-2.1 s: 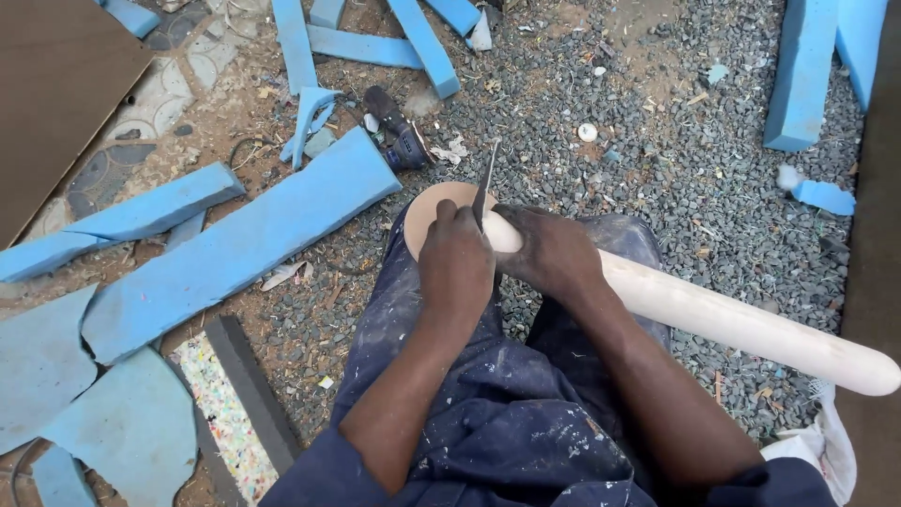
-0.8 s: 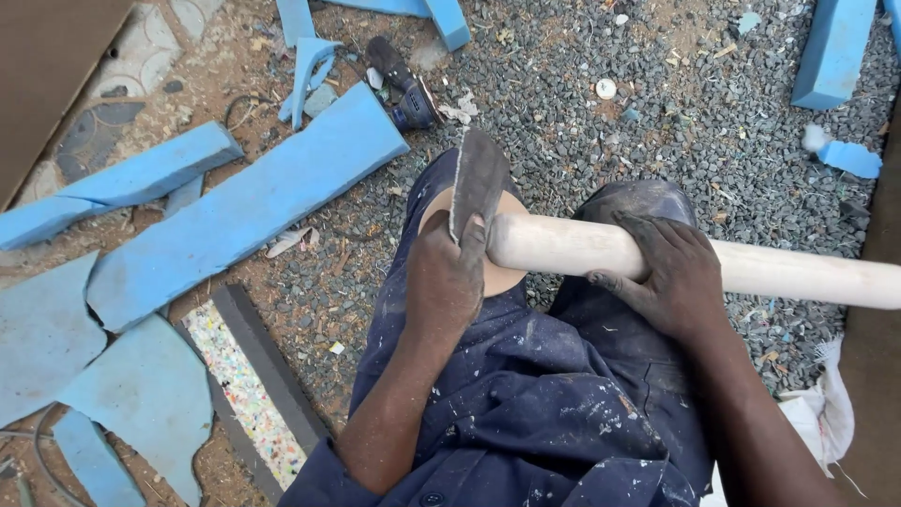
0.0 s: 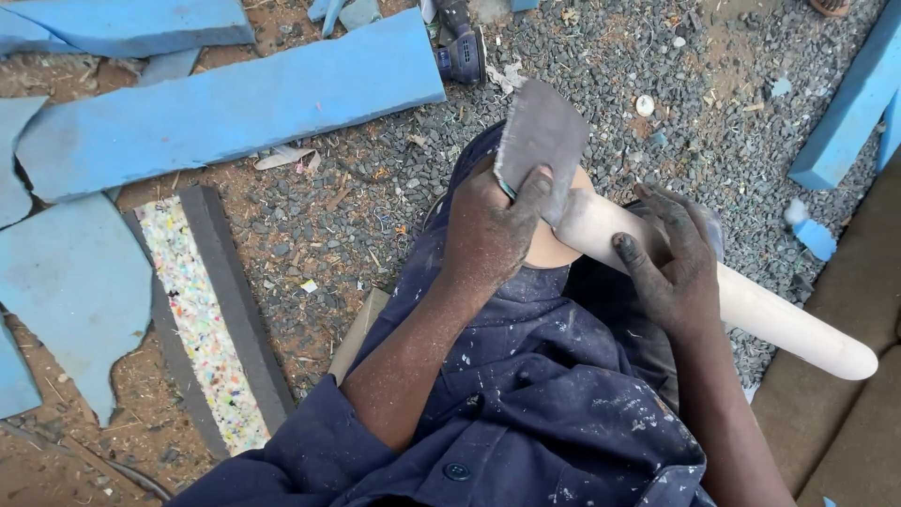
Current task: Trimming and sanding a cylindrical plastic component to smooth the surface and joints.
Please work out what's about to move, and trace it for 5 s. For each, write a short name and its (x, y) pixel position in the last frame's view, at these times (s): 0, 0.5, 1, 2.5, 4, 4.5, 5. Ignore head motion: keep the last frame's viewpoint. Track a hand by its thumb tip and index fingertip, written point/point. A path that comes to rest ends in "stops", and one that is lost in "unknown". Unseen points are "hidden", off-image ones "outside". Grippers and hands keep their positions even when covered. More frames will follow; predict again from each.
long pale rod with round tan disc: (683, 277) (702, 266) (721, 280) (670, 254) (649, 210) (641, 203) (633, 206)
folded dark gray sandpaper: (542, 145) (630, 249) (635, 257) (795, 267) (786, 236) (765, 229) (779, 260)
left hand: (548, 175)/(537, 169) (590, 211)/(563, 214) (606, 225)/(631, 198) (584, 246)/(596, 202) (615, 222)/(626, 184) (617, 211)/(606, 185) (627, 223)/(621, 184)
right hand: (616, 240)/(638, 192) (646, 277)/(632, 207) (618, 283)/(648, 223) (777, 269)/(782, 249) (773, 230)/(792, 213) (745, 211)/(751, 197) (769, 248)/(766, 236)

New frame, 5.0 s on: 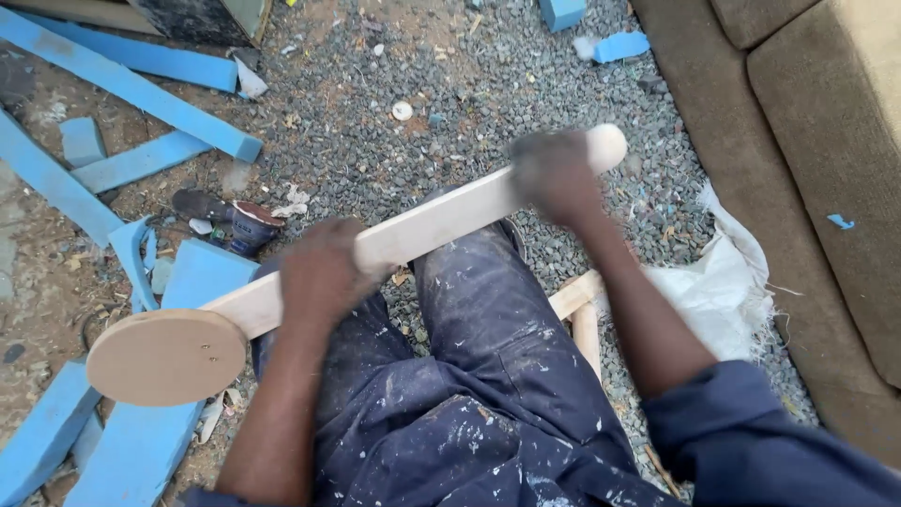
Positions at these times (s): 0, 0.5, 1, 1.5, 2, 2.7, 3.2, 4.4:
long pale rod with round tan disc: (383, 245) (390, 244) (387, 248) (367, 257) (375, 251) (367, 252) (376, 252) (379, 229)
folded dark gray sandpaper: (535, 161) (475, 177) (592, 132) (474, 179) (476, 183) (394, 231) (422, 193) (307, 281)
left hand: (388, 263)/(362, 238) (419, 261)/(404, 210) (422, 263)/(411, 238) (404, 265)/(397, 245) (348, 281)/(340, 271) (303, 298)/(301, 289) (84, 341)/(145, 366) (157, 285)/(173, 312)
right hand: (516, 164)/(514, 151) (487, 177)/(507, 149) (605, 152)/(577, 109) (476, 219)/(452, 185) (484, 222)/(465, 177) (432, 276)/(384, 221) (437, 230)/(413, 181) (325, 296)/(323, 250)

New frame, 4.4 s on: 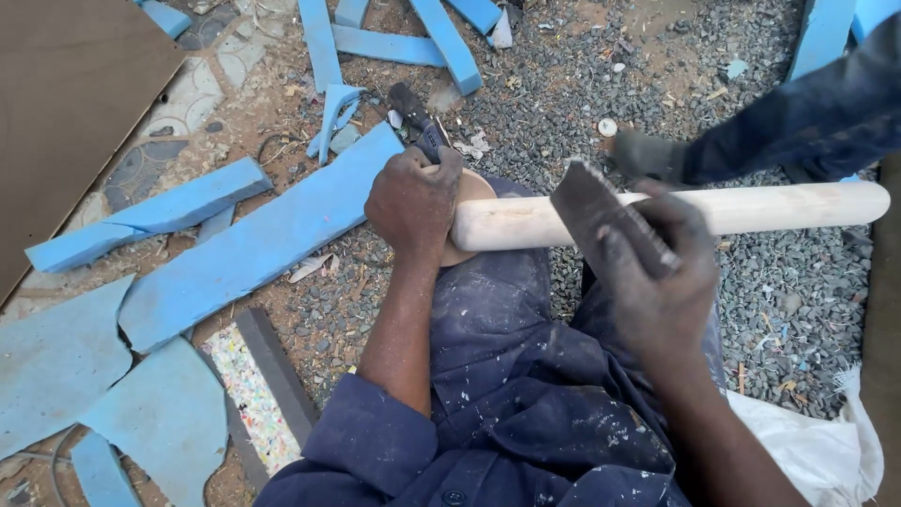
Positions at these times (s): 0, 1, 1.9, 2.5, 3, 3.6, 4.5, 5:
long pale rod with round tan disc: (648, 215) (637, 247) (641, 252) (642, 250) (644, 247) (646, 248) (643, 241) (652, 244)
folded dark gray sandpaper: (602, 218) (573, 210) (551, 202) (538, 195) (540, 190) (543, 195) (549, 197) (548, 206)
left hand: (441, 153)/(434, 181) (465, 151)/(449, 155) (469, 170)/(458, 168) (468, 168)/(457, 169) (467, 163)/(458, 163) stops
right hand: (610, 239)/(638, 202) (565, 213)/(584, 163) (523, 223)/(562, 174) (513, 214)/(543, 164) (512, 211)/(549, 161) (515, 217)/(540, 161) (523, 207)/(562, 162) (516, 219)/(566, 171)

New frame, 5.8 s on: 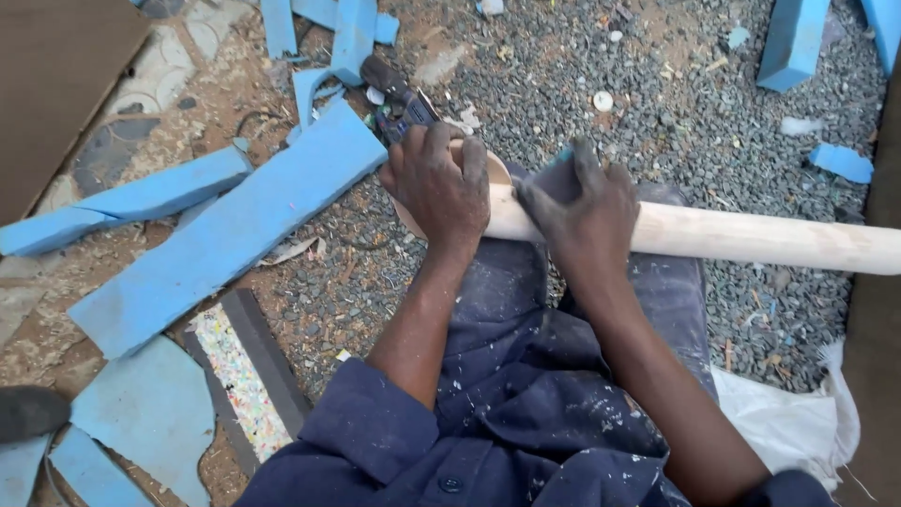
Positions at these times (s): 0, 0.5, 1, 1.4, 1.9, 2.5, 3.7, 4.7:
long pale rod with round tan disc: (659, 230) (648, 234) (656, 233) (654, 230) (643, 234) (637, 230) (608, 243) (616, 243)
folded dark gray sandpaper: (555, 179) (558, 211) (576, 219) (550, 215) (609, 220) (671, 226) (816, 254) (676, 239)
left hand: (469, 143)/(461, 140) (471, 144)/(463, 143) (453, 142)/(455, 141) (449, 143)/(450, 142) (452, 152)/(450, 150) (576, 201)/(554, 192) (555, 260)/(557, 215) (462, 182)/(477, 149)
right hand: (518, 188)/(575, 142) (538, 210)/(538, 180) (525, 254)/(558, 183) (500, 273)/(521, 175) (575, 239)/(595, 201) (647, 220)/(646, 203) (823, 249)/(825, 235) (685, 238)/(668, 219)

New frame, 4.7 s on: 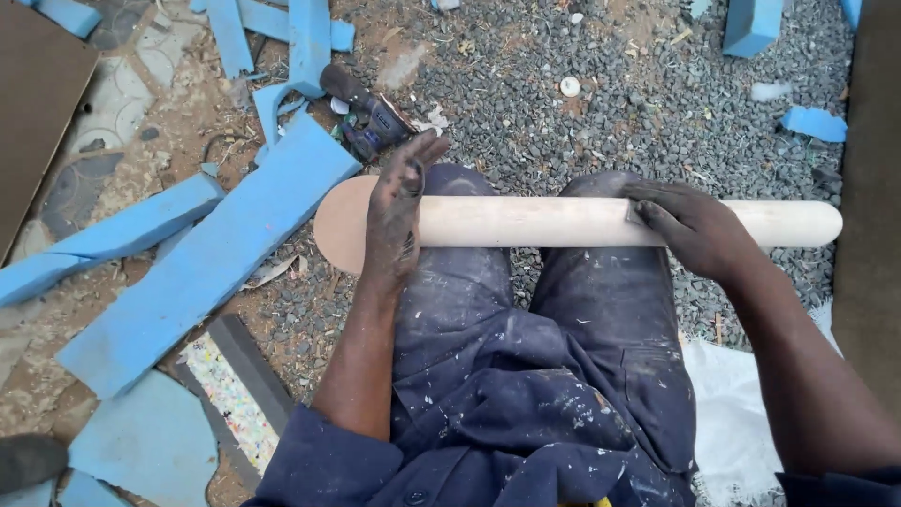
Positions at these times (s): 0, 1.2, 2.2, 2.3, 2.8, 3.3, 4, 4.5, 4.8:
folded dark gray sandpaper: (642, 210) (626, 211) (602, 207) (533, 215) (555, 206) (557, 202) (551, 212) (494, 187) (504, 183)
left hand: (414, 175)/(432, 138) (464, 233)/(435, 182) (451, 254)/(402, 196) (449, 250)/(408, 200) (487, 235)/(467, 191) (485, 234)/(478, 188) (416, 161)/(381, 167) (392, 152)/(394, 182) (382, 151)/(396, 189)
right hand: (649, 209)/(633, 191) (641, 244)/(621, 186) (585, 217)/(583, 185) (514, 223)/(510, 187) (531, 228)/(541, 181) (545, 209)/(538, 173) (518, 243)/(558, 180) (473, 217)/(497, 153) (480, 213)/(509, 156)

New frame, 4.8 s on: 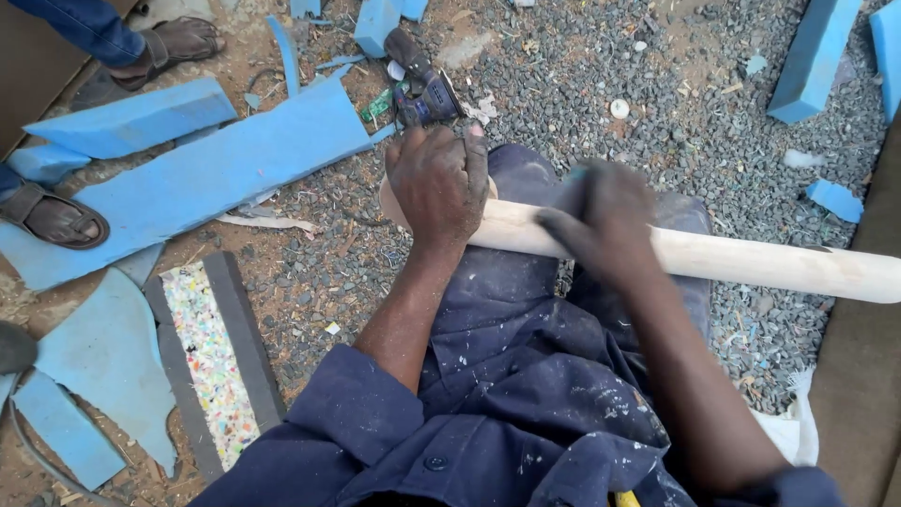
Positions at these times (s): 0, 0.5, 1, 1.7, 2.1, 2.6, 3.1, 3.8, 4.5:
long pale rod with round tan disc: (655, 251) (650, 251) (637, 245) (635, 242) (645, 241) (643, 240) (637, 230) (622, 232) (645, 239)
folded dark gray sandpaper: (569, 193) (532, 189) (533, 182) (561, 187) (569, 190) (539, 179) (583, 182) (509, 228) (469, 201)
left hand: (473, 128)/(470, 170) (472, 127)/(467, 171) (440, 132)/(438, 145) (436, 133)/(438, 149) (436, 137)/(437, 157) (437, 136)/(435, 153) (473, 162)/(433, 125) (466, 205)/(459, 181) (423, 173)/(409, 170)
right hand: (538, 217)/(580, 169) (500, 214)/(540, 161) (503, 194)/(546, 138) (533, 204)/(558, 144) (546, 210)/(573, 149) (517, 201)/(531, 133) (559, 206)/(587, 143) (515, 268)/(504, 198) (503, 214)/(466, 175)

